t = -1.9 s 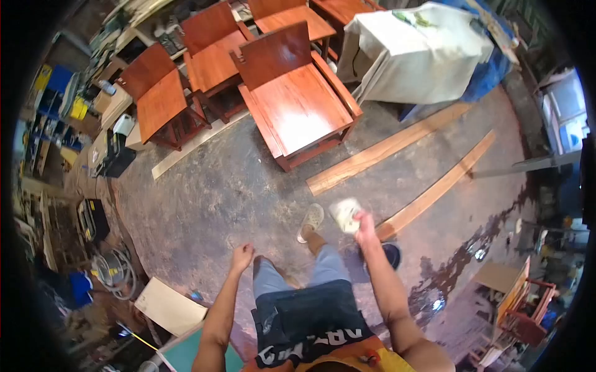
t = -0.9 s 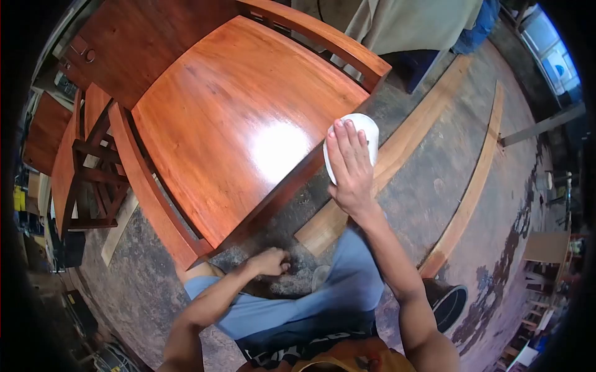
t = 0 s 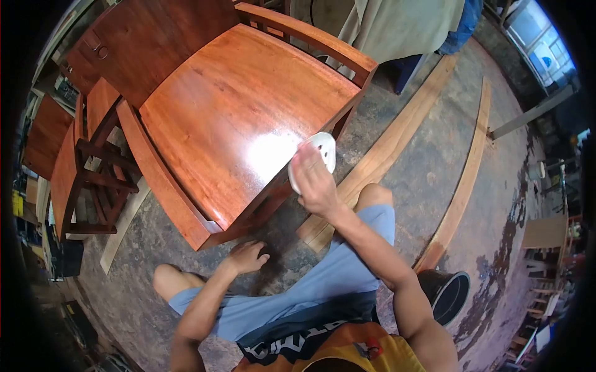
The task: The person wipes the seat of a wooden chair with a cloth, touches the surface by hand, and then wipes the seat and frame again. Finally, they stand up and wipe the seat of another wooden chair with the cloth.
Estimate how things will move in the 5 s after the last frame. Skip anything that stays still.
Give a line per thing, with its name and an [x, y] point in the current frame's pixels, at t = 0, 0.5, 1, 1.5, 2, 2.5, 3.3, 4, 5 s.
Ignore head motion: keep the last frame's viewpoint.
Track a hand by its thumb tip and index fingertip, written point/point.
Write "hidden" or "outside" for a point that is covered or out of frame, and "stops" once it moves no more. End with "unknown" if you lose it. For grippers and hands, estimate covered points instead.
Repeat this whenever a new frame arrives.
round white perforated sanding disc: [314, 161] [356, 118] [362, 113] [361, 113] [356, 115] [360, 114] [355, 118] [316, 154] hidden
left hand: [268, 257]/[263, 244] [251, 260]/[247, 247] [252, 261]/[248, 251] [249, 258]/[244, 247] [248, 259]/[242, 249] [248, 259]/[244, 247] [248, 257]/[243, 246] [249, 262]/[246, 250] unknown
right hand: [305, 178]/[296, 150] [341, 134]/[345, 103] [351, 130]/[350, 96] [351, 123]/[352, 89] [345, 121]/[347, 89] [351, 124]/[351, 90] [340, 131]/[338, 102] [303, 173]/[291, 152] unknown

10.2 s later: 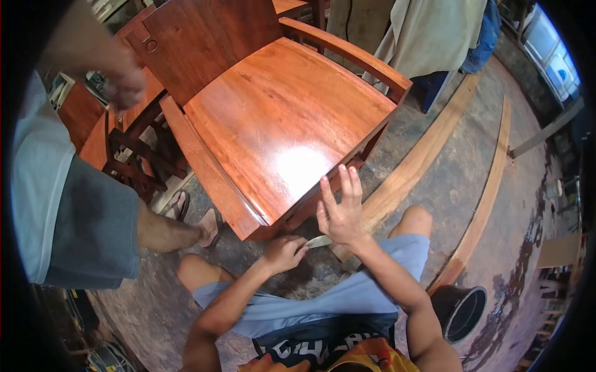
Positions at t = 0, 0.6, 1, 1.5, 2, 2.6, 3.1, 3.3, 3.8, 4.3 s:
round white perforated sanding disc: [318, 242] [318, 247] [321, 262] [321, 261] [317, 259] [318, 262] [313, 257] [313, 255] stops
left hand: [307, 249]/[306, 244] [307, 253]/[307, 248] [310, 263]/[310, 259] [310, 264]/[309, 261] [307, 263]/[307, 258] [306, 264]/[306, 261] [303, 260]/[302, 257] [303, 259]/[302, 256] [302, 258]/[302, 254] [300, 255]/[299, 252]
right hand: [323, 203]/[321, 178] [321, 212]/[318, 192] [319, 211]/[316, 191] [321, 206]/[328, 180] [315, 208]/[308, 187] [361, 165]/[363, 137] [344, 179]/[346, 150] [330, 191]/[330, 165] [314, 205]/[302, 178] [311, 205]/[303, 173]

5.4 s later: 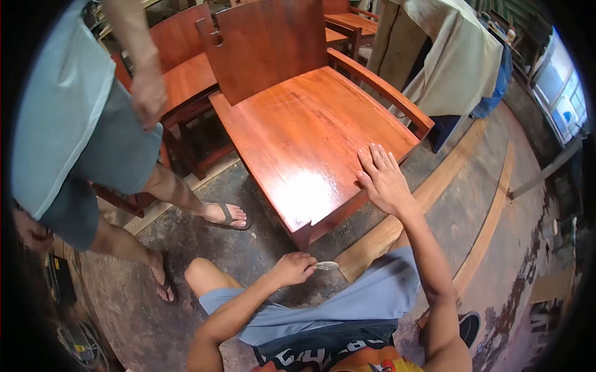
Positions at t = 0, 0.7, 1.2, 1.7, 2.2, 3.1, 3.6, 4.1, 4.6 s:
round white perforated sanding disc: [325, 266] [330, 260] [339, 268] [378, 192] [360, 204] [371, 192] [348, 211] stops
left hand: [315, 268]/[314, 264] [323, 261]/[325, 257] [328, 259]/[332, 251] [327, 266]/[335, 257] [325, 276]/[329, 267] [326, 274]/[336, 256] [327, 272]/[336, 256] [323, 272]/[328, 262] [310, 281]/[311, 269]
right hand: [353, 180]/[358, 155] [338, 265]/[339, 237] [342, 278]/[332, 243] [357, 205]/[359, 183] [350, 212]/[350, 192] [357, 206]/[355, 186] [338, 219]/[337, 201] [334, 223]/[337, 202] [332, 226]/[329, 203]

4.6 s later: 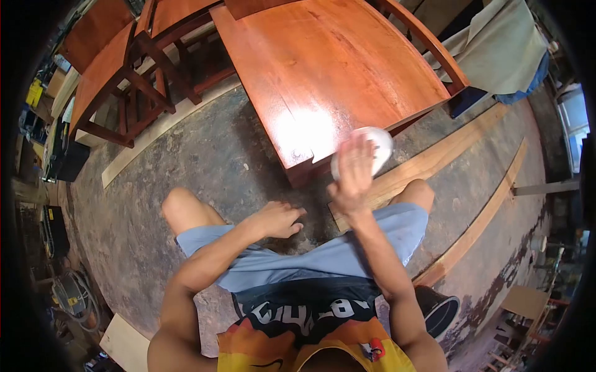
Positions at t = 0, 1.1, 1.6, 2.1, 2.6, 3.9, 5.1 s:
round white perforated sanding disc: [363, 153] [369, 156] [387, 151] [347, 159] [345, 164] [422, 125] [443, 118]
left hand: [300, 229]/[303, 214] [304, 222]/[304, 218] [298, 219]/[296, 213] [302, 228]/[291, 223] [295, 227]/[287, 220] [363, 184]/[378, 158] [351, 185]/[355, 140]
right hand: [338, 169]/[339, 141] [316, 184]/[326, 158] [314, 183]/[324, 157] [328, 176]/[322, 149] [330, 174]/[331, 144] [411, 132]/[417, 110] [431, 124]/[444, 98]

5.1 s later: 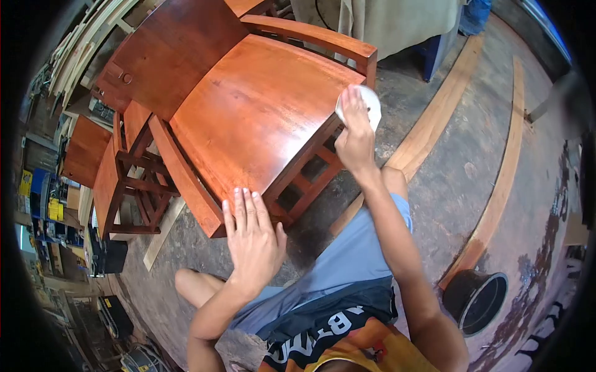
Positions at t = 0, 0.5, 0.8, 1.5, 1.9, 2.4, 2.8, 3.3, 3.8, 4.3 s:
round white perforated sanding disc: [359, 109] [394, 123] [386, 127] [375, 131] [378, 130] [380, 131] [379, 131] [376, 139] [370, 144] [371, 146]
left hand: [277, 227]/[254, 193] [337, 128]/[341, 94] [355, 142]/[373, 126] [372, 126]/[373, 90] [307, 214]/[279, 181] [317, 195]/[296, 158] [291, 237]/[261, 203] [306, 199]/[291, 162] [303, 201]/[273, 165] [308, 194]/[289, 155]
right hand: [353, 122]/[346, 89] [382, 138]/[386, 108] [378, 139]/[380, 111] [372, 135]/[370, 117] [378, 139]/[373, 118] [378, 141]/[376, 120] [375, 130]/[375, 121] [371, 134]/[369, 129] [366, 140]/[362, 138] [368, 147]/[360, 140]

